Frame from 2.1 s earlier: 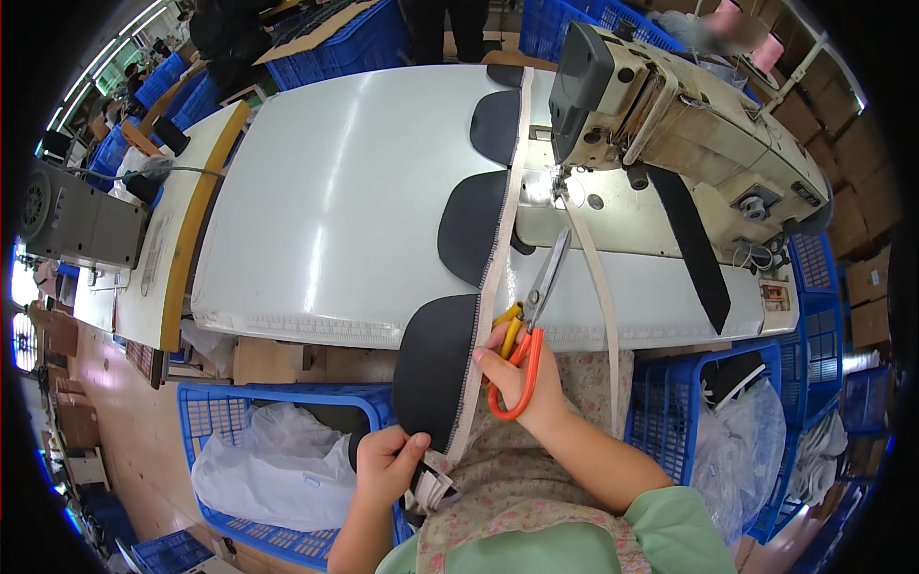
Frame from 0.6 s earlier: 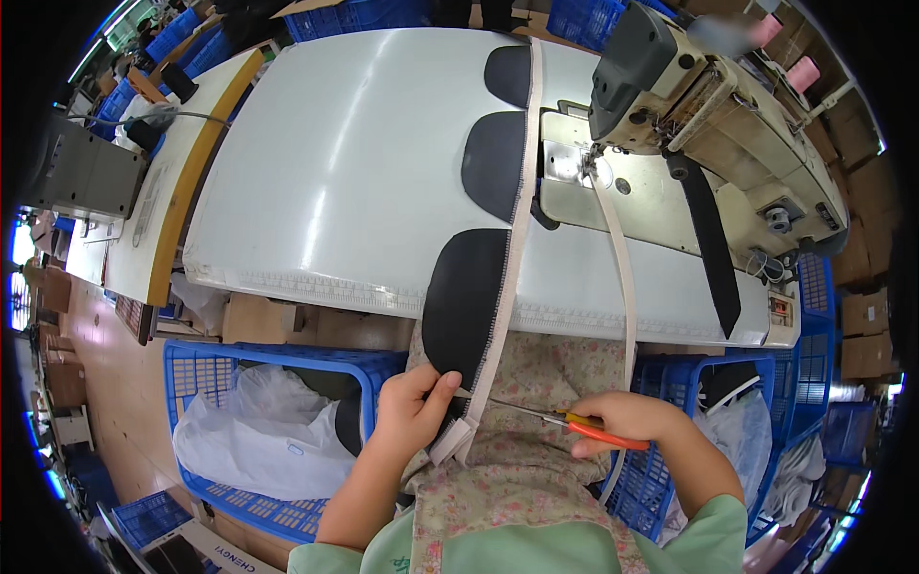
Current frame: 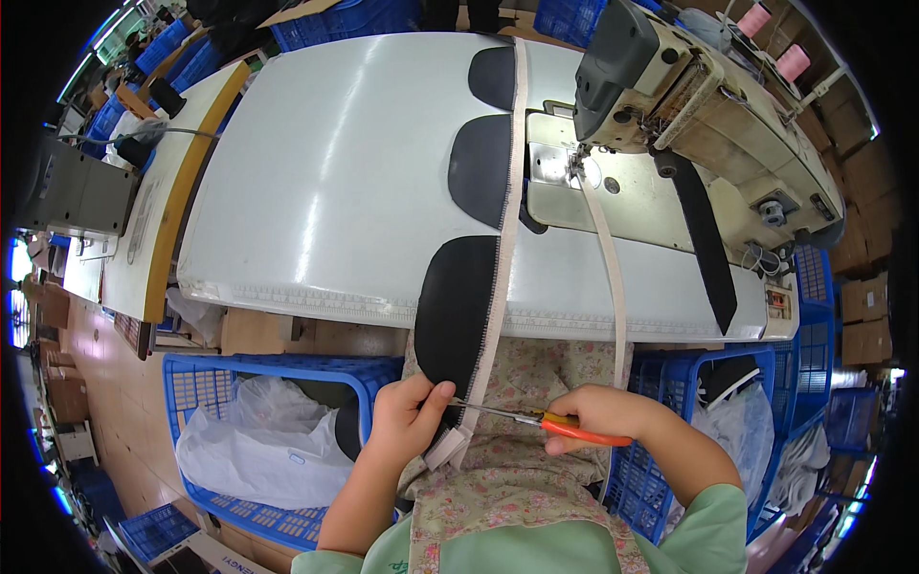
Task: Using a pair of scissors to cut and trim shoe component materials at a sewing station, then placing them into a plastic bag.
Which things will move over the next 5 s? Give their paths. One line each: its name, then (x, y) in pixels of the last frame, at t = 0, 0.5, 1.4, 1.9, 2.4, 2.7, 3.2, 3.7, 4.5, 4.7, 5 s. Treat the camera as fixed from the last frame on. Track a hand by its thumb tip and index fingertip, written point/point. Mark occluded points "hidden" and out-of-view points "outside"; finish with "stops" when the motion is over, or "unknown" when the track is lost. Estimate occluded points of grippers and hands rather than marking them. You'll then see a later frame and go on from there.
orange and yellow handled scissors: (531, 418) (553, 416) (493, 384) (492, 416) (547, 423) (533, 433) (537, 432) (542, 442) (560, 317) (558, 323) (543, 341)
tape strip with black shoe pieces sewn on: (501, 222) (484, 224) (474, 214) (487, 224) (478, 229) (488, 234) (488, 234) (487, 231) (500, 228) (497, 233) (496, 242)
bunch of cut black shoe pieces: (438, 441) (421, 448) (427, 408) (441, 428) (428, 445) (429, 454) (430, 453) (430, 451) (347, 436) (369, 425) hidden
left hand: (452, 384)/(431, 404) (430, 391)/(426, 409) (405, 375)/(410, 394) (433, 369)/(435, 380) (429, 390)/(423, 401) (437, 399)/(428, 410) (435, 396)/(429, 408) (430, 394)/(422, 412) (319, 392)/(320, 403) (348, 395)/(349, 405) (317, 397)/(329, 406)
right hand: (543, 454)/(568, 437) (564, 460)/(591, 430) (467, 401)/(483, 395) (464, 436)/(474, 421) (554, 464)/(564, 426) (555, 467)/(568, 437) (556, 468)/(563, 439) (558, 472)/(576, 447) (510, 380)/(527, 364) (508, 388)/(527, 371) (491, 398)/(510, 387)

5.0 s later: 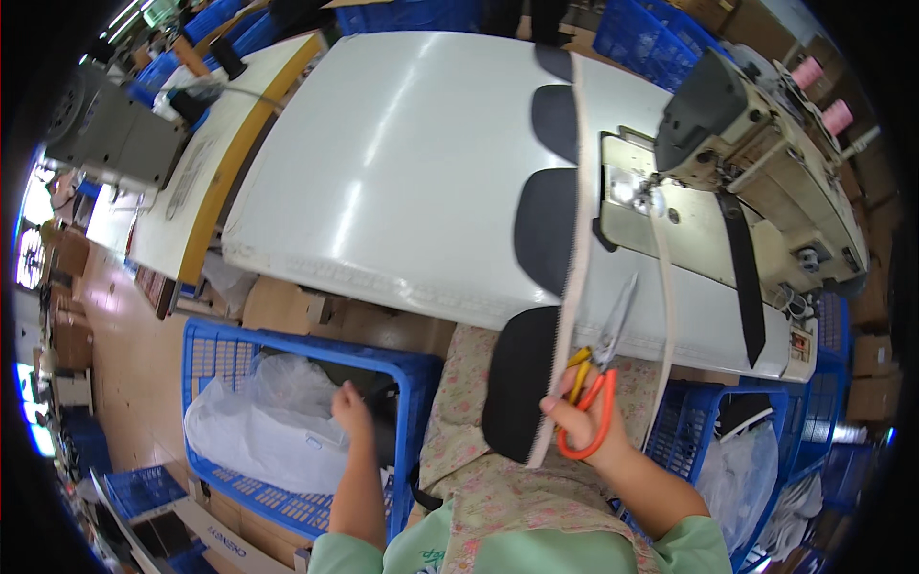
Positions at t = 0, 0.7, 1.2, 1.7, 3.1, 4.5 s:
orange and yellow handled scissors: (602, 354) (502, 462) (569, 448) (566, 448) (587, 446) (611, 324)
tape strip with black shoe pieces sewn on: (569, 254) (552, 236) (564, 256) (565, 250) (571, 247) (581, 242)
bunch of cut black shoe pieces: hidden hidden hidden (474, 457) (472, 451) (470, 478)
left hand: (346, 384)/(355, 394) (490, 344)/(478, 359) (488, 394)/(469, 407) (487, 395)/(477, 400) (496, 387)/(486, 375) (487, 411)/(496, 412)
right hand: (546, 404)/(563, 396) (505, 463)/(517, 446) (575, 480)/(585, 459) (572, 479)/(593, 465) (585, 481)/(598, 454) (551, 376)/(567, 370)

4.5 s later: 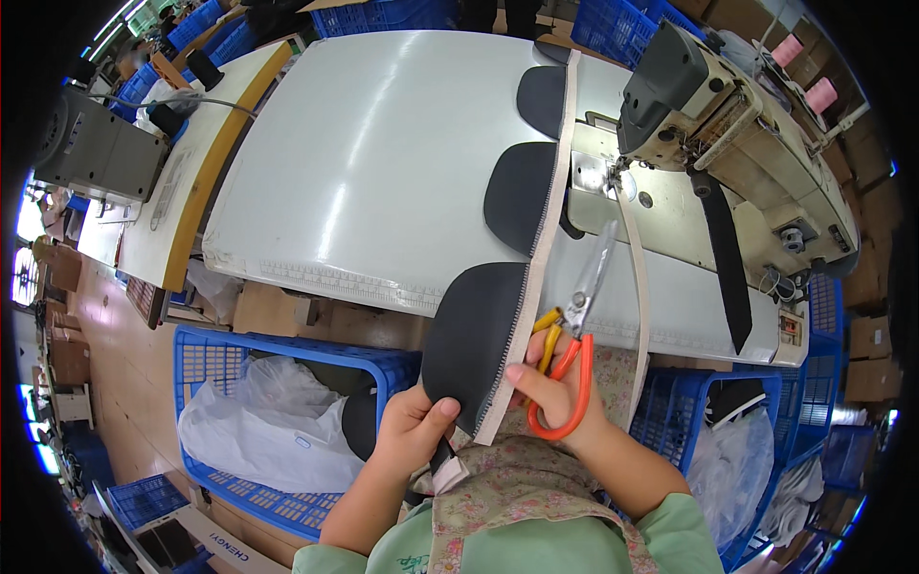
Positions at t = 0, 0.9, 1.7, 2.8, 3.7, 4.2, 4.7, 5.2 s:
orange and yellow handled scissors: (576, 311) (588, 321) (515, 431) (571, 368) (533, 426) (543, 437) (570, 415) (491, 405)
bunch of cut black shoe pieces: (439, 468) (394, 430) (431, 445) (431, 473) (446, 433) (455, 445) (438, 471) (447, 425)
left hand: (453, 400)/(465, 403) (392, 370)/(394, 396) (459, 362)/(442, 376) (448, 418)/(428, 432) (464, 364)/(453, 370) (474, 390)/(450, 402) (451, 415)/(430, 432) (442, 393)/(431, 405)
right hand: (515, 365)/(533, 359) (528, 347)/(547, 345) (511, 461)/(531, 436) (535, 414)/(552, 401) (521, 459)/(542, 436) (550, 469)/(567, 450) (545, 438)/(566, 422) (479, 419)/(486, 403)

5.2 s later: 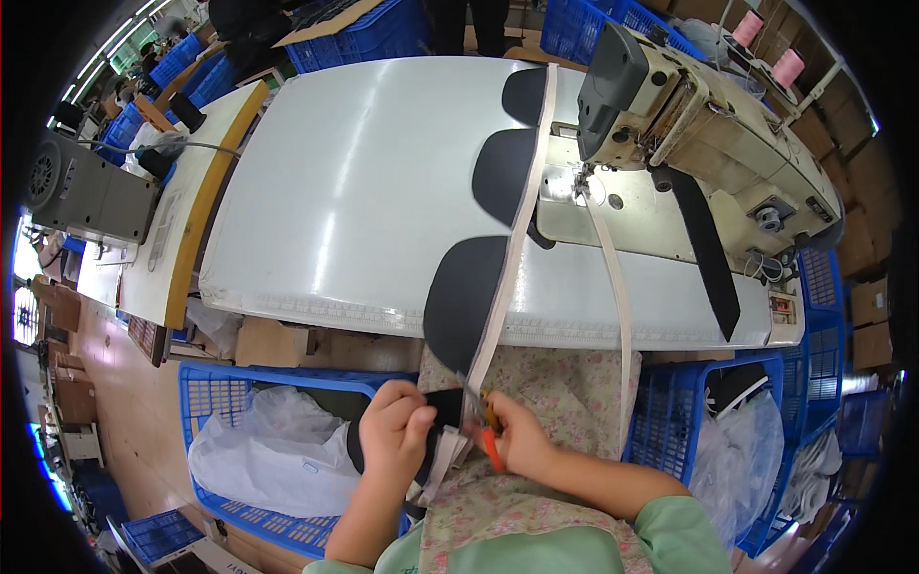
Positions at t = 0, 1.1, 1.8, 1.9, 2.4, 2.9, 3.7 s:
orange and yellow handled scissors: (482, 416) (530, 442) (492, 377) (475, 418) (522, 438) (530, 434) (497, 375)
tape strip with black shoe pieces sewn on: (510, 241) (525, 247) (487, 261) (490, 242) (494, 248) (501, 250) (472, 249)
bunch of cut black shoe pieces: (438, 438) (444, 459) (406, 492) (422, 454) (439, 450) (437, 459) (418, 489)
left hand: (430, 407)/(422, 420) (450, 404)/(434, 421) (403, 441)/(403, 464) (403, 414)/(407, 433) (436, 381)/(435, 393) (439, 393)/(433, 410) (403, 445)/(404, 466)
right hand: (473, 431)/(478, 415) (541, 475)/(560, 455) (464, 403)/(482, 396) (463, 426)/(475, 414) (522, 474)/(540, 446) (538, 468)/(562, 445) (470, 392)/(485, 384)

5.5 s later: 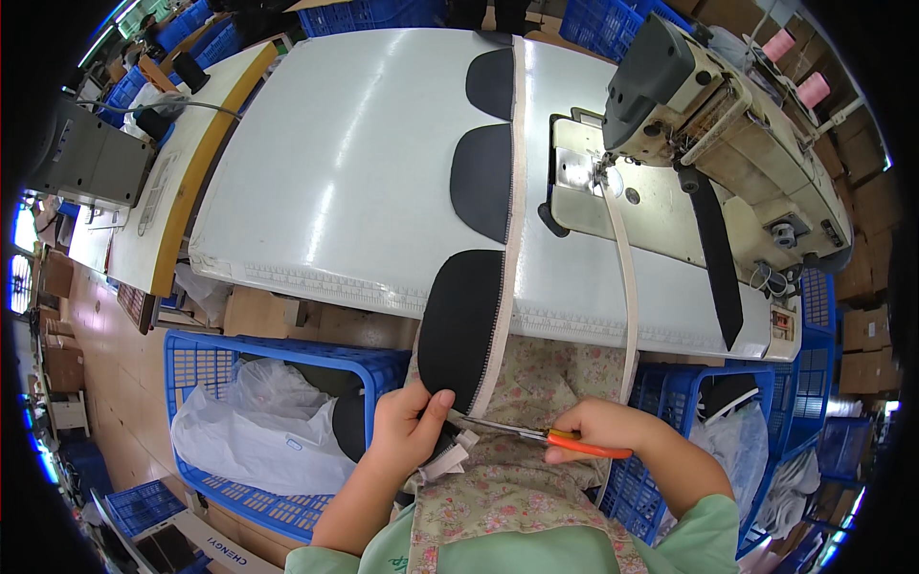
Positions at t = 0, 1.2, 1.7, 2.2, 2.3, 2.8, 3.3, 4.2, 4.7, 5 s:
orange and yellow handled scissors: (538, 435) (552, 335) (509, 395) (493, 448) (527, 434) (539, 436) (534, 443) (493, 412) (562, 441) (543, 439)
tape strip with black shoe pieces sewn on: (508, 234) (504, 218) (496, 222) (487, 219) (491, 228) (526, 239) (518, 236) (523, 226) (534, 241) (535, 244)
bunch of cut black shoe pieces: (438, 453) (361, 402) hidden hidden hidden hidden hidden hidden hidden hidden
bunch of cut black shoe pieces: hidden hidden hidden hidden hidden hidden hidden (451, 420) (447, 446) (448, 451)
left hand: (449, 394)/(440, 405) (351, 375)/(351, 387) (330, 359)/(347, 357) (428, 340)/(428, 357) (424, 354)/(420, 375) (453, 404)/(432, 422) (448, 400)/(429, 417) (461, 361)/(440, 378) (458, 397)/(438, 404) (464, 401)/(449, 406)
right hand: (547, 464)/(572, 447) (501, 382)/(518, 381) (473, 411)/(492, 407) (482, 466)/(497, 440) (517, 466)/(530, 433) (544, 470)/(567, 446) (539, 474)/(570, 453) (470, 425)/(479, 413) (565, 481)/(576, 454) (553, 479)/(569, 454)

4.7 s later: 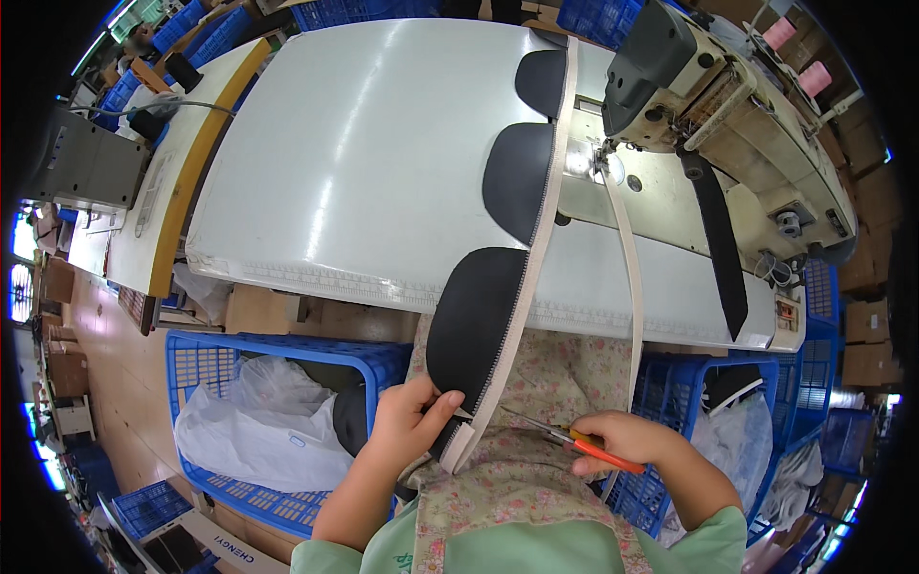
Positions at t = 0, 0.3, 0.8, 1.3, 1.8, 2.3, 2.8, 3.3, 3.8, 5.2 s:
orange and yellow handled scissors: (566, 436) (547, 435) (543, 439) (552, 319) (519, 403) (496, 435) (530, 447) (540, 449) (502, 322) (530, 433)
tape strip with black shoe pieces sewn on: (536, 232) (537, 235) (538, 234) (533, 232) (537, 214) (535, 229) (519, 239) (511, 235) (502, 232) (520, 224)
bunch of cut black shoe pieces: (449, 443) (450, 448) (450, 447) (425, 481) (463, 399) (452, 426) (425, 465) (419, 468) (370, 487) (431, 453)
left hand: (460, 393)/(440, 400) (466, 398)/(451, 402) (463, 396)/(450, 401) (438, 438)/(422, 446) (472, 362)/(452, 373) (469, 365)/(453, 377) (434, 412)/(418, 423) (422, 414)/(406, 428) (372, 442)/(354, 460) (448, 398)/(421, 417)
right hand: (569, 477)/(580, 450) (557, 475)/(573, 450) (550, 476)/(568, 457) (508, 366)/(523, 362) (491, 408)/(506, 397) (483, 457)/(492, 428) (539, 482)/(547, 459) (543, 475)/(563, 458) (461, 358)/(479, 351) (543, 471)/(551, 445)

